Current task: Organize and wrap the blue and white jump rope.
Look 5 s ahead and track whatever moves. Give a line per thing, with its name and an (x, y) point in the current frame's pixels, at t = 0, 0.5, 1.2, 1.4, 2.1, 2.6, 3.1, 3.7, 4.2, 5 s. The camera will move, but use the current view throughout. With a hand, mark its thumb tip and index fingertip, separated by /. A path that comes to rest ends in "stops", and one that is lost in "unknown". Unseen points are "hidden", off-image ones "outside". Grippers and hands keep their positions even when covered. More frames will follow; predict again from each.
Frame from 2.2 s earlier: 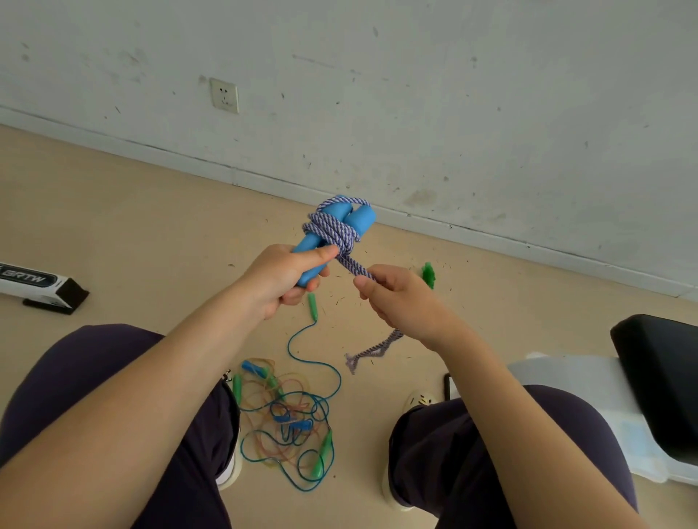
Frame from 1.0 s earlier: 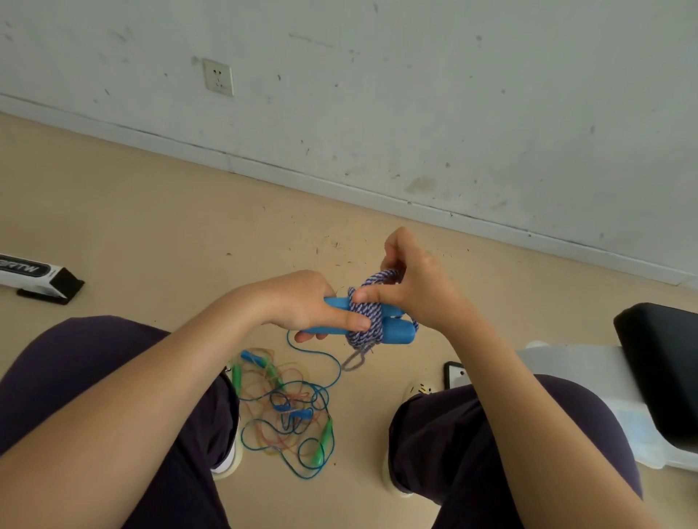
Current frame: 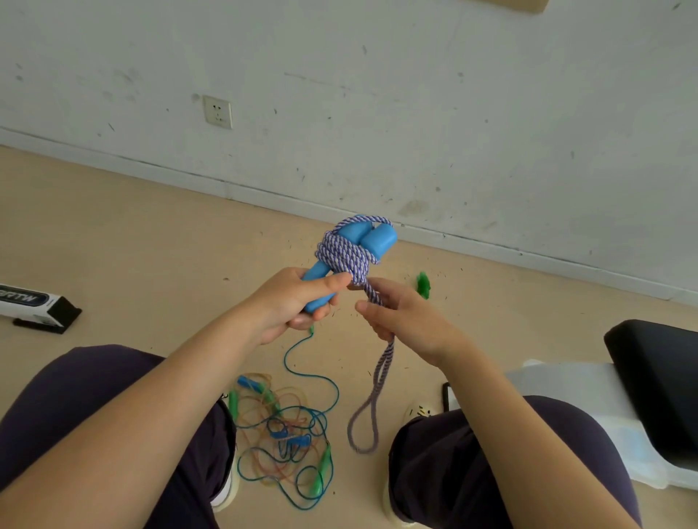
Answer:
blue and white jump rope with blue handles: (346, 256) (322, 247) (339, 269) (320, 243) (314, 242) (354, 310) (356, 343) (357, 327) (352, 263) (353, 291)
left hand: (351, 277)/(335, 303) (329, 260)/(315, 288) (346, 280)/(322, 307) (332, 255)/(313, 279) (323, 250)/(308, 279) (358, 324)/(327, 340) (365, 353)/(317, 357) (359, 327)/(323, 341) (355, 277)/(329, 301) (354, 310)/(325, 328)
right hand: (357, 301)/(349, 289) (352, 291)/(360, 315) (396, 264)/(405, 289) (400, 265)/(404, 286) (385, 278)/(382, 294) (368, 294)/(387, 305) (352, 313)/(377, 302) (355, 296)/(363, 308) (352, 293)/(349, 291) (385, 275)/(390, 290)

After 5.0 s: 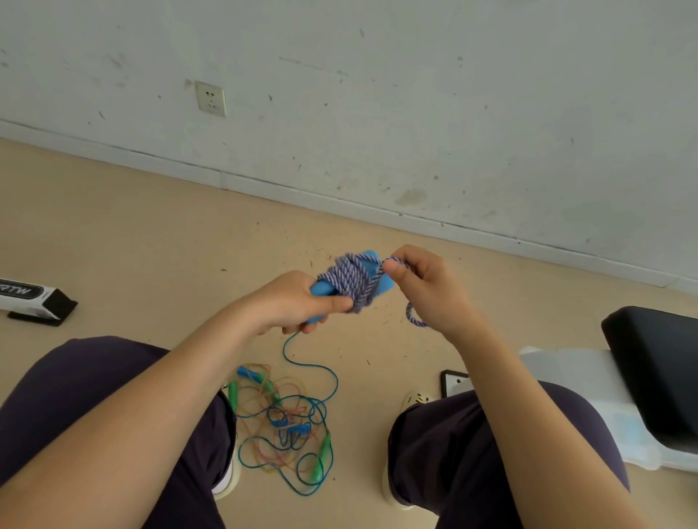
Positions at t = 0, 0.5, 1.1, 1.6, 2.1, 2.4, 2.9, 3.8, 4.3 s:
blue and white jump rope with blue handles: (352, 280) (359, 314) (351, 335) (337, 321) (339, 329) (341, 333) (339, 333) (335, 313) (328, 289)
left hand: (354, 299)/(325, 317) (372, 319)/(362, 310) (382, 315)/(371, 331) (360, 303)/(344, 306) (362, 313)/(342, 316) (366, 319)/(341, 321) (365, 320)/(341, 321) (363, 292)/(340, 296) (346, 267)/(331, 272)
right hand: (384, 263)/(389, 279) (356, 271)/(366, 285) (346, 280)/(373, 301) (400, 248)/(407, 268) (385, 249)/(387, 252) (414, 230)/(386, 254) (389, 249)/(370, 240) (381, 255)/(391, 257) (361, 268)/(373, 269)

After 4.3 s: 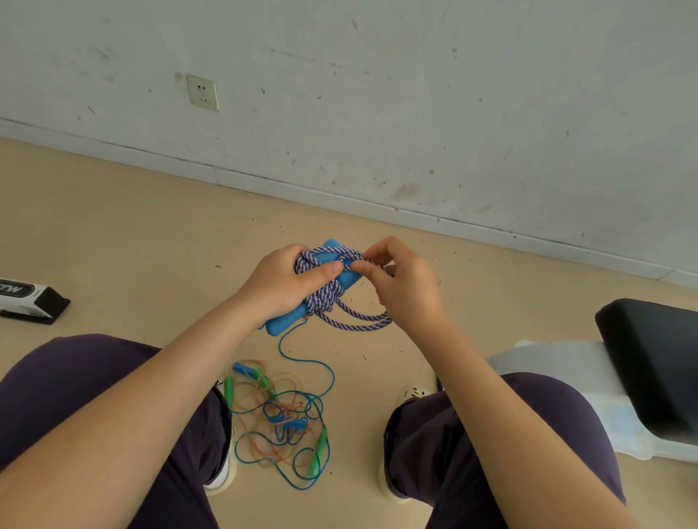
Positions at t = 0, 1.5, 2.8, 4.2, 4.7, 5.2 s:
blue and white jump rope with blue handles: (321, 284) (328, 292) (322, 311) (329, 309) (343, 319) (324, 328)
left hand: (339, 261)/(324, 266) (351, 286)/(329, 279) (342, 301)/(319, 294) (361, 300)/(338, 295) (367, 332)/(352, 312) (371, 296)/(369, 299)
right hand: (353, 262)/(365, 263) (365, 273)/(355, 262) (406, 239)/(413, 242) (355, 265)/(353, 273) (364, 255)/(360, 262) (355, 258)/(348, 276)

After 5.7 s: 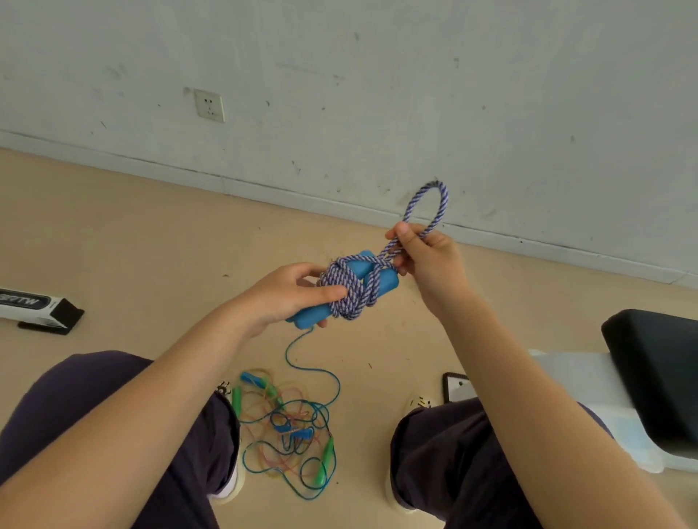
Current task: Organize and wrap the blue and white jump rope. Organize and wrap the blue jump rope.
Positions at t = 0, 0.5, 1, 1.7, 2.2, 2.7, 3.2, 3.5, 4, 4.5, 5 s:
blue and white jump rope with blue handles: (348, 287) (351, 324) (356, 304) stops
blue jump rope with green handles: (298, 424) (298, 424) (298, 424) (307, 405) (349, 351) (358, 362) (333, 339) (341, 342) (309, 338) (325, 351) (341, 358)
tangled pink and yellow jump ropes with blue and green handles: (275, 420) (275, 420) (275, 420) (295, 400) (320, 334) (315, 487) (324, 422) (321, 409) (319, 406) (316, 408) (312, 410)
left hand: (343, 286)/(338, 276) (326, 318)/(323, 316) (308, 351)/(289, 339) (304, 370)/(298, 363) (324, 310)/(315, 299) (370, 319)/(369, 280) (319, 261)/(331, 285) (351, 297)/(365, 320) (335, 289)/(315, 317) (341, 318)/(344, 338) (354, 312)/(343, 338)
right hand: (399, 225)/(389, 237) (387, 305)/(381, 310) (351, 337)/(370, 342) (321, 379)/(324, 377) (378, 310)/(370, 312) (353, 291)/(351, 317) (376, 318)/(379, 320) (365, 291)/(370, 294) (400, 269)/(414, 265) (365, 300)/(368, 309) (353, 329)/(362, 305)

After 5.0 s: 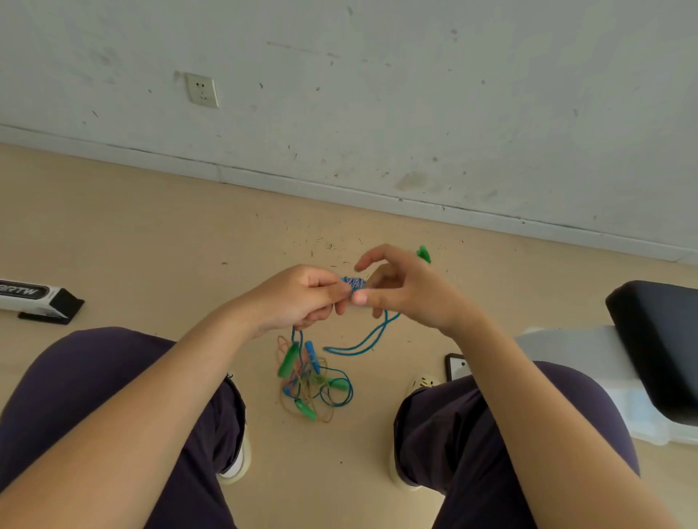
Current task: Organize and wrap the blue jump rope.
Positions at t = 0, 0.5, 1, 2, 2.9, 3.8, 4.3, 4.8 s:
blue jump rope with green handles: (338, 333) (341, 305) (333, 332) (321, 328) (327, 323) (322, 335) (331, 327) (347, 329)
tangled pink and yellow jump ropes with blue and green handles: (306, 380) (302, 378) (298, 395) (302, 381) (285, 368) (288, 372) (286, 366) (309, 375)
left hand: (351, 286)/(340, 311) (321, 289)/(315, 312) (349, 281)/(341, 303) (349, 277)/(346, 304) (337, 285)/(336, 305) (343, 288)/(338, 310) (339, 290)/(337, 307) (330, 319)/(332, 328)
right hand: (349, 301)/(358, 279) (401, 237)/(405, 254) (364, 274)/(359, 268) (356, 284)/(358, 273) (364, 273)/(364, 253) (340, 301)/(347, 288) (356, 292)/(366, 266) (393, 248)/(391, 254)

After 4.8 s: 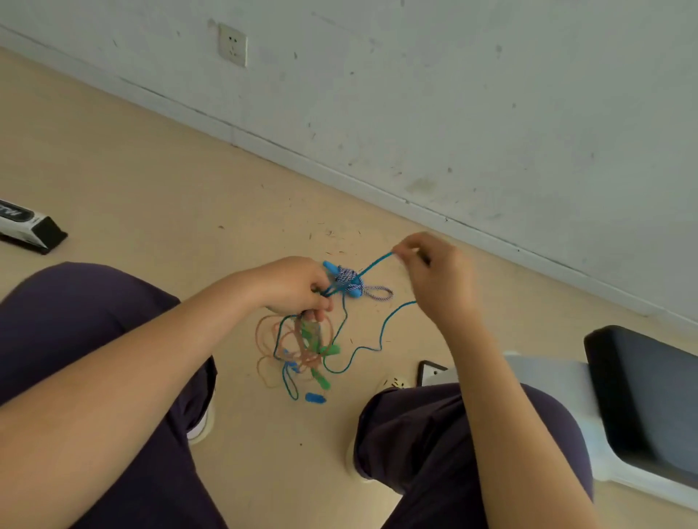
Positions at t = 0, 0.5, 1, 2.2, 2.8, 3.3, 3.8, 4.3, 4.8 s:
blue jump rope with green handles: (344, 316) (337, 306) (338, 304) (342, 297) (324, 305) (329, 288) (330, 289) (333, 306) (331, 304)
tangled pink and yellow jump ropes with blue and green handles: (297, 353) (284, 368) (275, 378) (277, 371) (283, 377) (274, 370) stops
left hand: (328, 303)/(328, 312) (365, 282)/(354, 297) (345, 274)/(339, 287) (340, 271)/(334, 288) (362, 267)/(347, 287) (322, 254)/(313, 273) (331, 255)/(331, 273) (347, 263)/(345, 280) (347, 266)/(343, 283)
right hand: (405, 246)/(402, 252) (355, 275)/(368, 245) (399, 246)/(397, 255) (415, 240)/(415, 251) (352, 281)/(362, 279) (405, 256)/(413, 243) (402, 245)/(412, 248) (354, 274)/(363, 271) (348, 281)/(360, 269)

